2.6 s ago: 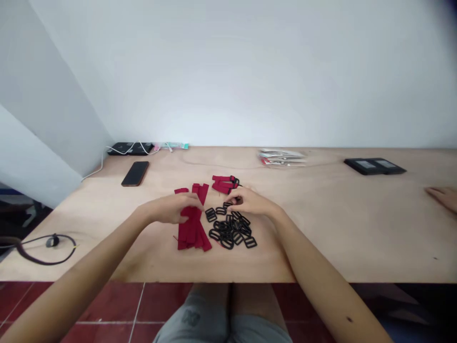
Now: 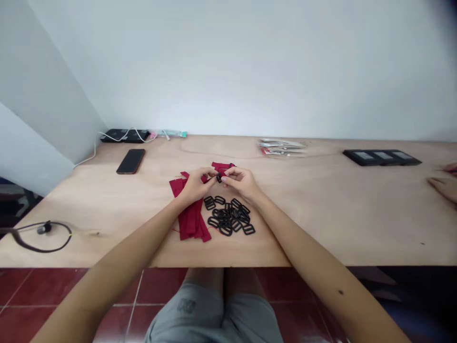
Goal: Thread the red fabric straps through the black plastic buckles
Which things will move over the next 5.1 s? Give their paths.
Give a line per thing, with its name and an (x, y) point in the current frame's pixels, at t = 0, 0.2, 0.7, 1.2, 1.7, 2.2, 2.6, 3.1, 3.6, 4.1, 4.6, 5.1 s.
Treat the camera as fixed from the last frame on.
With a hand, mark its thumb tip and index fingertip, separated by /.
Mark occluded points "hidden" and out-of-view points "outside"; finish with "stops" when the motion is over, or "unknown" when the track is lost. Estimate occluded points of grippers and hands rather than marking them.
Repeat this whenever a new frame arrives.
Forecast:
red fabric strap: (208, 178) (212, 180) (223, 173) (231, 169) (223, 175) (221, 178) (213, 182) (217, 182) (223, 181) (218, 176) (217, 182) (208, 174)
black plastic buckle: (219, 178) (220, 175) (216, 175) (215, 176) (215, 177) (217, 180) (219, 181) (220, 181) (215, 179) (210, 178) hidden hidden
left hand: (217, 177)/(219, 176) (221, 183)/(221, 172) (220, 182)/(219, 171) (220, 180)/(217, 173) (221, 183)/(218, 178) (221, 186)/(220, 178) (220, 187)/(221, 179) (224, 188)/(226, 179) (225, 190)/(231, 181) (212, 184)/(219, 176) (217, 186)/(221, 185) (205, 176)/(211, 175)
right hand: (221, 179)/(224, 177) (222, 176)/(225, 180) (232, 169)/(236, 176) (248, 160)/(249, 163) (231, 169)/(232, 169) (224, 176)/(226, 176) (222, 179)/(221, 178) (222, 187)/(220, 166) (222, 189)/(215, 173) (224, 177)/(227, 182) (220, 178)/(221, 186) (219, 203)/(218, 197)

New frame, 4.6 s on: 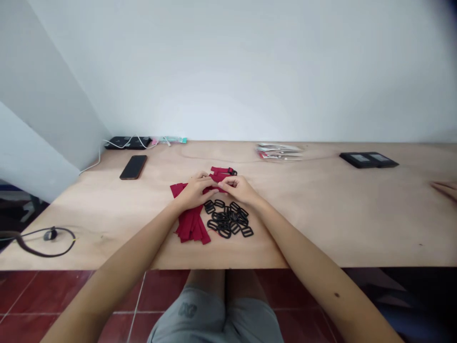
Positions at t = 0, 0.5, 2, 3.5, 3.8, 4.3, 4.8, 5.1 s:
red fabric strap: (216, 186) (207, 179) (212, 179) (208, 184) (209, 185) (223, 174) (221, 177) (218, 183)
black plastic buckle: (219, 203) (218, 202) (224, 180) (218, 181) (217, 182) (212, 183) (214, 185) (217, 187)
left hand: (216, 190)/(219, 188) (204, 181)/(211, 179) (210, 182)/(212, 185) (219, 187)/(219, 176) (217, 186)/(218, 180) (213, 185)/(216, 175) (215, 189)/(220, 179) (215, 192)/(219, 183)
right hand: (218, 182)/(220, 190) (219, 206)/(218, 200) (225, 178)/(225, 174) (217, 179)/(219, 181) (216, 180)/(220, 184) (236, 165)/(237, 170) (227, 173)/(227, 174) (223, 176)/(223, 178)

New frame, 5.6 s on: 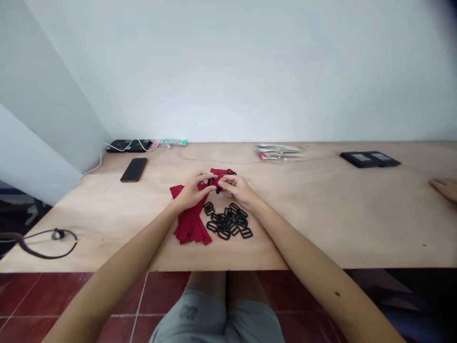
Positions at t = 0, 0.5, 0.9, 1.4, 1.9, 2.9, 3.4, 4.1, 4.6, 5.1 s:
red fabric strap: (216, 181) (214, 183) (213, 182) (211, 182) (211, 184) (221, 177) (215, 183) (212, 190) (212, 190) (210, 186)
left hand: (215, 187)/(219, 176) (218, 187)/(221, 177) (219, 186)/(219, 176) (220, 190)/(216, 179) (217, 188)/(216, 180) (218, 187)/(215, 179) (217, 189)/(214, 178) (219, 199)/(216, 188) (218, 197)/(216, 188) (216, 191)/(215, 180)
right hand: (218, 183)/(219, 186) (219, 182)/(219, 185) (218, 182)/(218, 183) (218, 183)/(219, 185) (212, 189)/(220, 184) (235, 168)/(237, 173) (219, 180)/(218, 176) (217, 184)/(216, 177) stops

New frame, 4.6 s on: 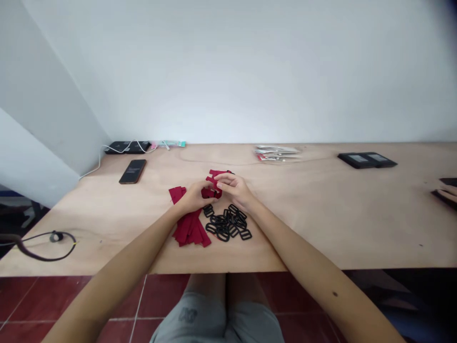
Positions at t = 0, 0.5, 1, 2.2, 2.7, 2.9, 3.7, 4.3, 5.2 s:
red fabric strap: (211, 191) (209, 188) (207, 188) (209, 187) (208, 185) (208, 187) (207, 184) (214, 188) (217, 181)
black plastic buckle: hidden (213, 187) (212, 187) hidden (211, 186) (212, 186) hidden hidden (227, 185)
black plastic buckle: hidden hidden hidden hidden hidden (216, 186) (222, 189) (226, 190) (230, 188)
left hand: (217, 199)/(215, 189) (215, 192)/(214, 182) (216, 193)/(215, 184) (219, 192)/(215, 179) (217, 190)/(215, 180) (218, 192)/(215, 181) (215, 184)/(209, 184) (212, 186)/(210, 190) (199, 178)/(201, 179)
right hand: (217, 185)/(215, 179) (216, 186)/(214, 181) (215, 188)/(214, 182) (216, 185)/(214, 176) (217, 183)/(214, 176) (217, 185)/(214, 177) (216, 182)/(212, 178) (212, 192)/(211, 185) (225, 180)/(226, 177)

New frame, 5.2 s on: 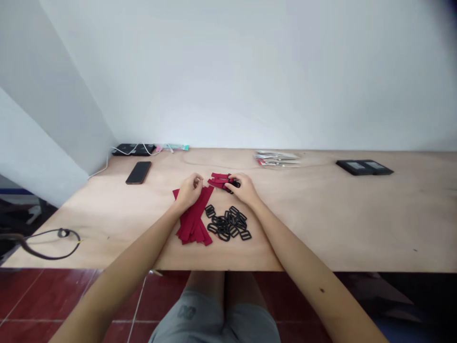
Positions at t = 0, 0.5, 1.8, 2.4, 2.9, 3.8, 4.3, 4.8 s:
red fabric strap: hidden (188, 203) (201, 193) (208, 189) (209, 189) (209, 190) (211, 190) (219, 187)
black plastic buckle: hidden hidden (220, 208) (221, 194) (220, 189) (221, 192) (219, 192) (216, 188)
left hand: (201, 181)/(203, 181) (193, 199)/(195, 197) (207, 187)/(210, 191) (212, 186)/(215, 186) (214, 189)/(219, 188) (216, 192)/(218, 190) (216, 192)/(216, 188) (218, 193)/(219, 185)
right hand: (226, 183)/(227, 180) (218, 193)/(217, 194) (217, 210)/(220, 207) (220, 194)/(220, 194) (221, 188)/(219, 185) (221, 190)/(221, 189) (219, 190)/(222, 191) (223, 186)/(226, 189)

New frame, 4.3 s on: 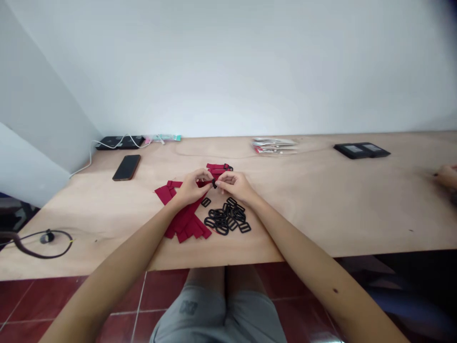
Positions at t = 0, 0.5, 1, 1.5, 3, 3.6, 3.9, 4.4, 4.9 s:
red fabric strap: (206, 182) (215, 179) (225, 170) (215, 177) (210, 181) (211, 184) (208, 182) (210, 178) (202, 176)
left hand: (211, 184)/(212, 180) (214, 186)/(215, 177) (214, 185)/(214, 177) (213, 185)/(213, 174) (214, 185)/(216, 171) (219, 187)/(224, 175) (210, 187)/(218, 176) (206, 184)/(213, 181) (201, 181)/(210, 176)
right hand: (215, 183)/(218, 183) (219, 178)/(222, 180) (235, 165)/(234, 164) (221, 175)/(221, 174) (218, 180)/(219, 174) (217, 183)/(213, 171) (217, 182)/(219, 183) (216, 182)/(227, 183) (219, 216)/(216, 210)

